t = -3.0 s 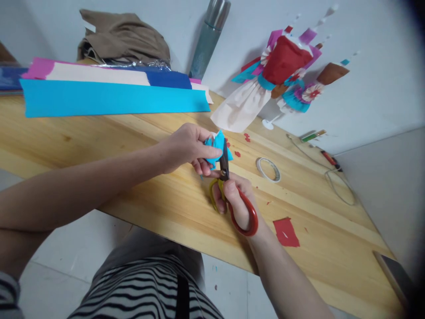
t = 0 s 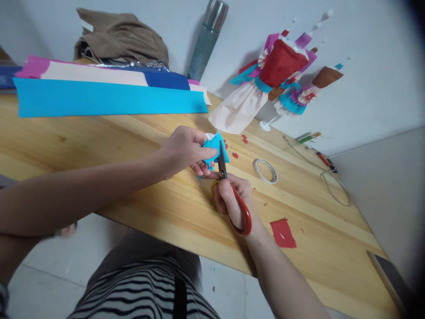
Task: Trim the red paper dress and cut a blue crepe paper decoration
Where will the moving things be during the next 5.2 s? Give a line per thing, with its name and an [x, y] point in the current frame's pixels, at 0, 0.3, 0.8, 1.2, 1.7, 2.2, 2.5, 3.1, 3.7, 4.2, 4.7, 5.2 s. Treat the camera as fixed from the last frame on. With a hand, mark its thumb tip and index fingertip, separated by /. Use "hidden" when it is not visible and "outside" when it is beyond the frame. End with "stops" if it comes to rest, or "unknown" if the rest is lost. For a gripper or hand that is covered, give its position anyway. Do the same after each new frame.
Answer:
small blue crepe paper piece: [214, 148] [213, 149] [211, 151] [211, 150] [210, 150] [211, 151] [210, 152] stops
left hand: [214, 153]/[217, 159] [220, 157]/[212, 161] [216, 156]/[212, 163] [213, 156]/[208, 163] [215, 157]/[213, 165] [215, 161]/[212, 166] [216, 161]/[210, 167] [214, 158]/[208, 164] [212, 159]/[208, 167] [214, 161]/[209, 167] [211, 162]/[209, 168] [215, 163]/[212, 166]
right hand: [218, 179]/[197, 182] [221, 180]/[202, 185] [221, 182]/[205, 187] [223, 180]/[206, 187] [224, 180]/[205, 188] [227, 181]/[224, 205] [226, 183]/[211, 193] [227, 183]/[209, 190] [221, 183]/[209, 191] [219, 183]/[209, 190] [221, 186]/[211, 193] [221, 183]/[207, 189]

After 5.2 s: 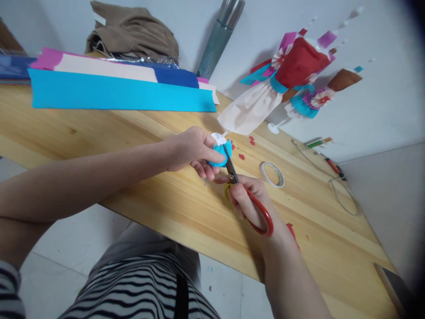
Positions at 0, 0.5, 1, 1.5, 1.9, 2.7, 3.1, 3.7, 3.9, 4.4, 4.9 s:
scissors with red and yellow handles: [234, 183] [235, 183] [235, 182] [223, 189] [225, 191] [229, 198] stops
small blue crepe paper piece: [218, 154] [220, 153] [220, 153] [214, 149] [215, 159] [221, 171] [228, 169] [229, 165] [229, 166] [229, 169] [238, 163]
left hand: [224, 163]/[221, 165] [226, 160]/[222, 164] [226, 160]/[220, 164] [219, 154]/[215, 160] [222, 164]/[216, 168] [222, 178]/[219, 182] [234, 172]/[224, 179] [223, 175]/[223, 179] [222, 177]/[220, 181] [221, 178]/[218, 184] [231, 185]/[229, 180]
right hand: [230, 183]/[213, 188] [229, 182]/[214, 190] [232, 180]/[216, 189] [214, 190]/[215, 174] unknown

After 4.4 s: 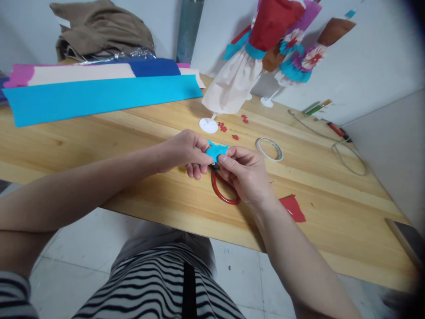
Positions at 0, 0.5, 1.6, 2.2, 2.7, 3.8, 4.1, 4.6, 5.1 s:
small blue crepe paper piece: [216, 152] [224, 144] [220, 147] [222, 146] [225, 142] [218, 151] stops
left hand: [212, 162]/[208, 168] [222, 167]/[219, 163] [213, 156]/[211, 158] [212, 141]/[214, 153] [224, 157]/[222, 156] [208, 159]/[212, 162] [208, 159]/[211, 163] [209, 155]/[208, 158] [207, 160]/[210, 164]
right hand: [213, 154]/[222, 163] [224, 146]/[233, 158] [214, 150]/[224, 162] [219, 147]/[229, 160] [226, 144]/[227, 159] [211, 156]/[222, 156] [211, 155]/[221, 159] [234, 139]/[232, 155] [214, 156]/[216, 151]

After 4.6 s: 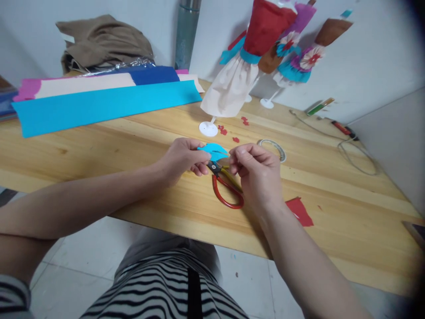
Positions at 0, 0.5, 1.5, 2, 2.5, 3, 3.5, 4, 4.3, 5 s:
small blue crepe paper piece: [214, 152] [214, 156] [216, 165] [213, 165] [220, 155] [217, 156] [217, 155] [216, 154] [217, 166] [219, 167]
left hand: [209, 159]/[208, 162] [207, 164]/[210, 169] [205, 171]/[207, 172] [204, 168]/[204, 172] [215, 167]/[214, 170] [215, 167]/[210, 170] [218, 161]/[213, 169] [213, 158]/[210, 167] [215, 172]/[210, 179] [213, 167]/[210, 174]
right hand: [233, 143]/[232, 159] [213, 160]/[216, 155] [217, 154]/[224, 170] [207, 170]/[221, 173] [214, 159]/[222, 166] [217, 156]/[224, 171] [211, 157]/[222, 168] [222, 150]/[228, 157] [210, 161]/[218, 161] [212, 156]/[221, 166]

